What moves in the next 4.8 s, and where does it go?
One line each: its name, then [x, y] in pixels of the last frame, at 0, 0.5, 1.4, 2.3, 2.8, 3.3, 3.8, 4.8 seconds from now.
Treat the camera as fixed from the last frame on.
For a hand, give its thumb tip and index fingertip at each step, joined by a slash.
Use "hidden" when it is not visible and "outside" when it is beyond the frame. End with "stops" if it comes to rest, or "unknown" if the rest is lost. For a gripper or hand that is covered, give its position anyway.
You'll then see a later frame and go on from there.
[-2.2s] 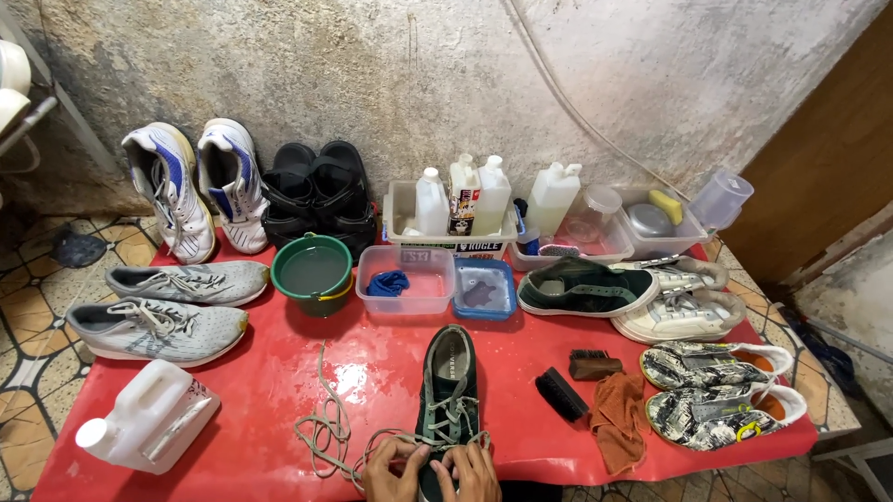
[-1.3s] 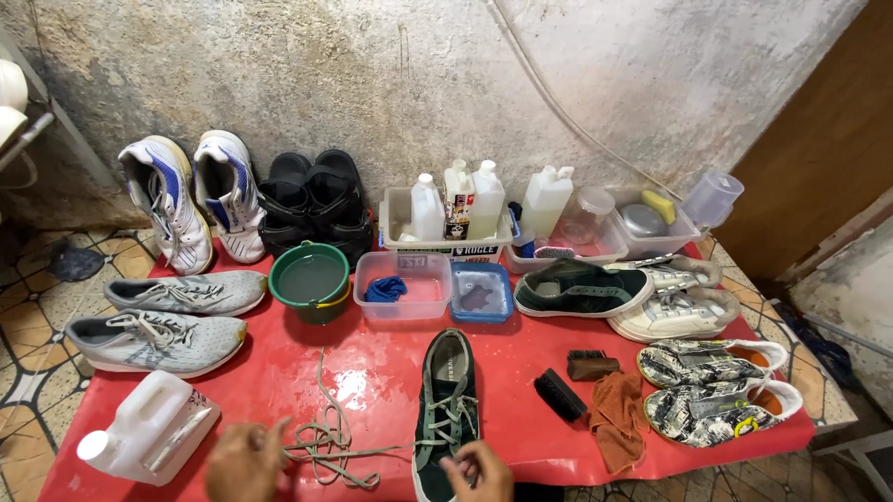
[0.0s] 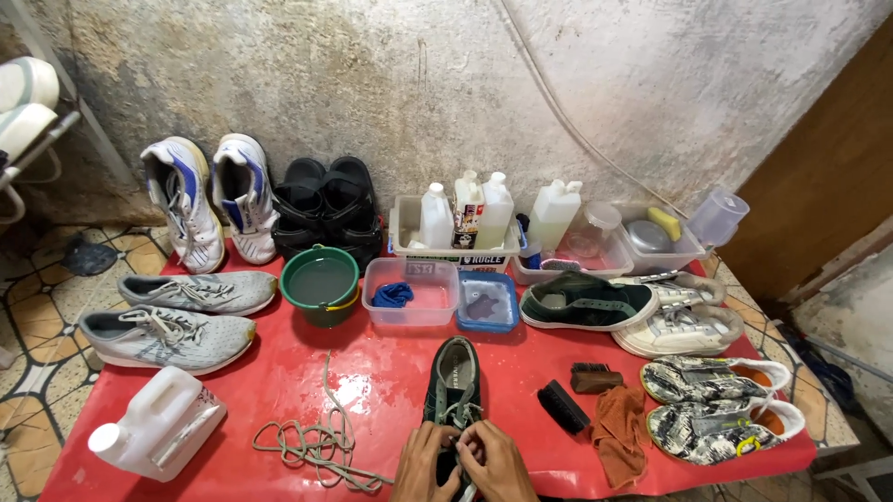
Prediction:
grey-green shoelace: [455, 421] [459, 425] [460, 427] [460, 429] [460, 430] [460, 433] [462, 434] [467, 437]
left hand: [461, 468]/[459, 437] [455, 463]/[455, 447] [457, 450]/[458, 445] stops
right hand: [460, 447]/[466, 448] [461, 451]/[468, 450] [464, 452]/[469, 454] [469, 447]/[474, 447] [463, 450]/[472, 455] [472, 447]/[479, 447] [477, 448]/[482, 448] [485, 446]/[485, 448]

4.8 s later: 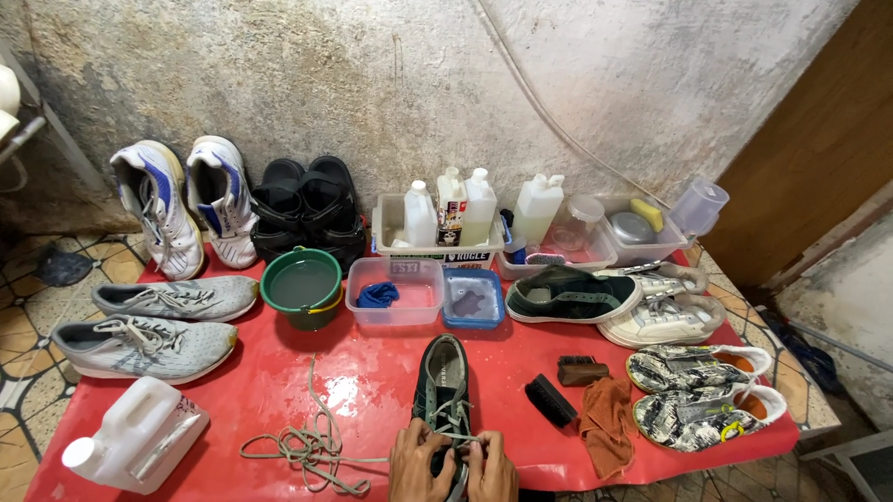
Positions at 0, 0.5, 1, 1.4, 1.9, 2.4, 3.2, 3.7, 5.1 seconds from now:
right hand: [473, 443]/[473, 445] [461, 443]/[467, 444] [451, 447]/[458, 450] [487, 438]/[487, 440] [456, 443]/[461, 452] [494, 431]/[486, 438] [449, 458]/[453, 452] [498, 434]/[478, 440] [456, 450]/[457, 449]

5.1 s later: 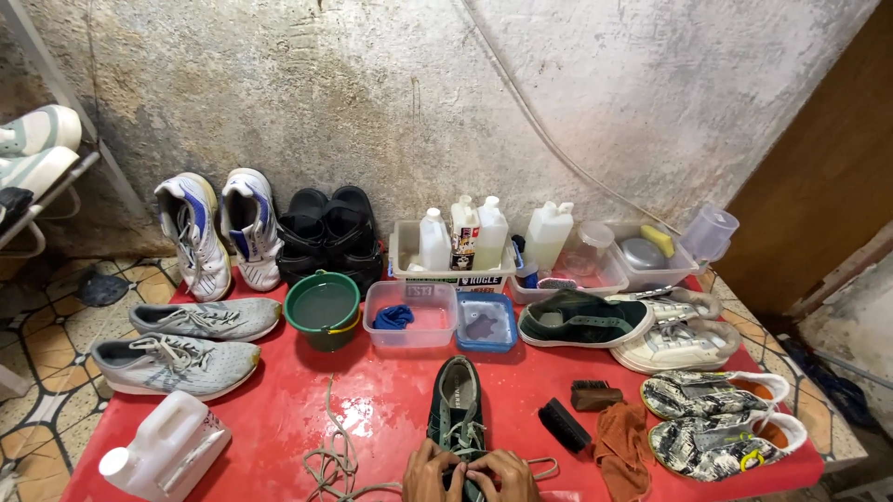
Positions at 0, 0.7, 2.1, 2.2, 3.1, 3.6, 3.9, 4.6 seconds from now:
grey-green shoelace: [470, 450] [496, 455] [493, 454] [492, 456] [458, 438] [511, 459] [523, 462] [530, 464]
left hand: [463, 462]/[461, 464] [467, 463]/[462, 464] [447, 463]/[440, 455] [446, 463]/[437, 453] [443, 461]/[442, 440] [449, 462]/[447, 440] stops
right hand: [470, 470]/[471, 470] [584, 442]/[586, 447] [577, 441]/[576, 447] [558, 441]/[554, 444] [441, 453]/[452, 452] [442, 445]/[453, 456] [443, 447]/[455, 453] [443, 441]/[460, 453]

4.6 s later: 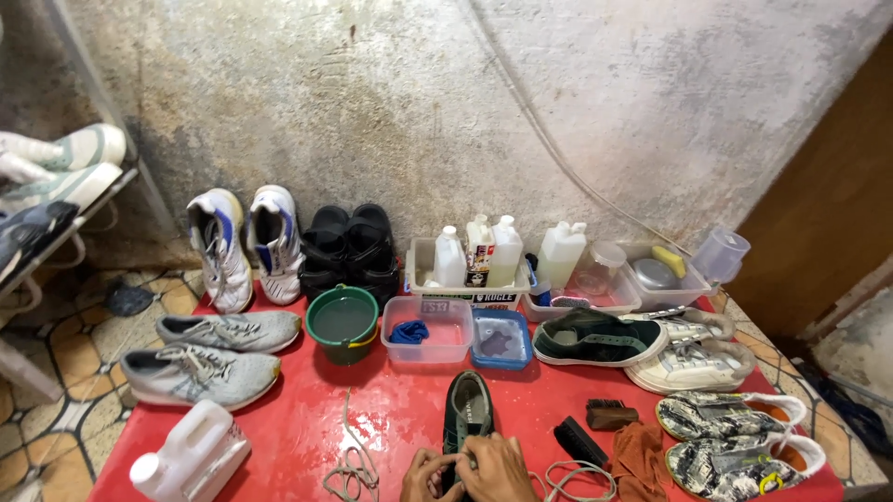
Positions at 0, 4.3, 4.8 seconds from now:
grey-green shoelace: [547, 481] [469, 465] [454, 468]
left hand: [467, 478]/[461, 456] [448, 469]/[440, 462] unknown

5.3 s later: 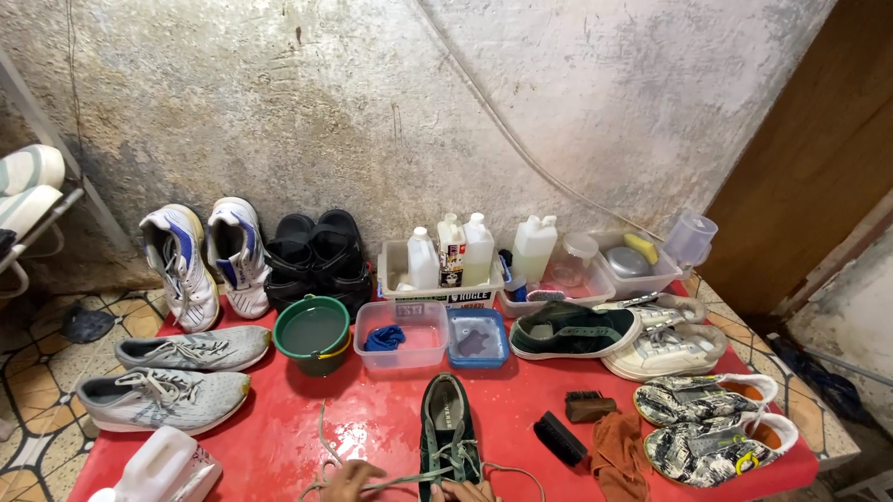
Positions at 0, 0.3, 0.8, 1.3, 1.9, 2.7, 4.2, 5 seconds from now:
grey-green shoelace: [426, 473] [444, 461] [440, 459] [442, 464] [429, 466] [430, 472] [452, 460] [459, 461]
left hand: [385, 486]/[385, 481] [422, 485]/[419, 458] [434, 474]/[430, 472] [435, 475]/[433, 476] [380, 463]/[385, 468] [438, 484]/[427, 475] [458, 492]/[441, 480] [468, 483]/[455, 435]

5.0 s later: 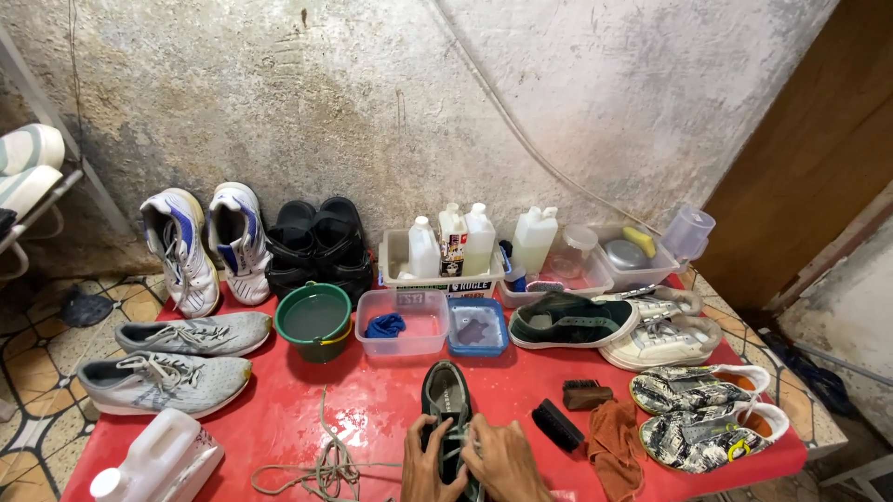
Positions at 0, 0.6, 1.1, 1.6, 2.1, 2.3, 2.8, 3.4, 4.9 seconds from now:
grey-green shoelace: [455, 443] [463, 440] [474, 438] [496, 443] [517, 445] [518, 445] [515, 461] [465, 442] [491, 427]
left hand: [463, 465]/[451, 419] [462, 471]/[447, 419] [467, 459]/[440, 424] [444, 465]/[437, 428] [442, 466]/[437, 426] [445, 468]/[440, 428] [444, 465]/[440, 426] [445, 468]/[441, 426] [438, 455]/[428, 432]
right hand: [468, 439]/[477, 447] [475, 433]/[488, 457] [514, 429]/[533, 454] [567, 436]/[576, 445] [617, 425]/[630, 438] [648, 417]/[625, 430] [624, 446]/[609, 440] [469, 451]/[476, 452] [522, 396]/[522, 400]

